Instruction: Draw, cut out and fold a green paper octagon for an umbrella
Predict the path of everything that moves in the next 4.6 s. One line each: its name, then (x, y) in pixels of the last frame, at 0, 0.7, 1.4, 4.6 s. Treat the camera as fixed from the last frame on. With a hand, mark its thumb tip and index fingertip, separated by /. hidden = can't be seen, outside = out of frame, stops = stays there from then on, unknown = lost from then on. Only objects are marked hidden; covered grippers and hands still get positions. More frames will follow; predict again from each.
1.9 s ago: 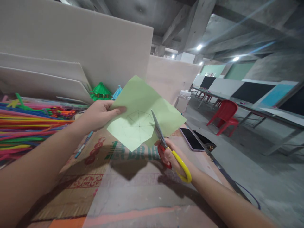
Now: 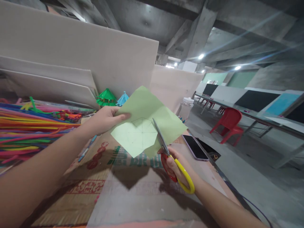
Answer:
light green paper sheet: (145, 123) (145, 123) (145, 123) (153, 121)
left hand: (130, 117)/(128, 120) (130, 118)/(129, 120) (130, 116)/(129, 118) (140, 125)/(132, 134)

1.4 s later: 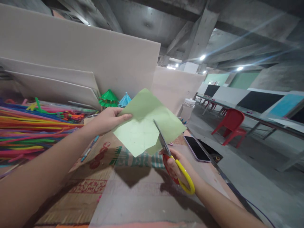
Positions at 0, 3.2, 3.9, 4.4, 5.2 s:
light green paper sheet: (146, 124) (154, 121) stops
left hand: (132, 116)/(131, 119) (142, 126)/(134, 134) stops

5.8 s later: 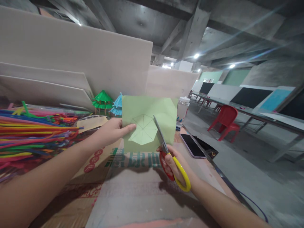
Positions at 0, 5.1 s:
left hand: (136, 126)/(128, 136) (136, 124)/(131, 129)

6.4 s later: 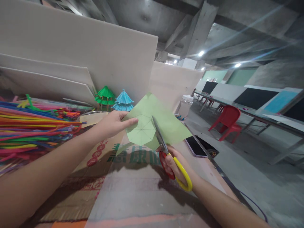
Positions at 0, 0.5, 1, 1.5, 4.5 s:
left hand: (140, 120)/(133, 126) (140, 122)/(133, 127) (139, 120)/(133, 126) (142, 123)/(140, 124) (143, 125)/(140, 128)

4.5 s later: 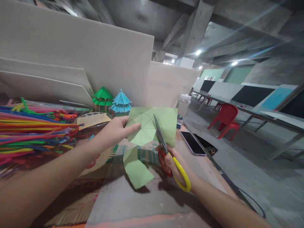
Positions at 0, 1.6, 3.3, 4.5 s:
light green paper sheet: (148, 127) (148, 127) hidden (143, 136)
right hand: (165, 154)/(156, 152) (164, 155)/(157, 152) (164, 156)/(154, 153) (166, 161)/(152, 148)

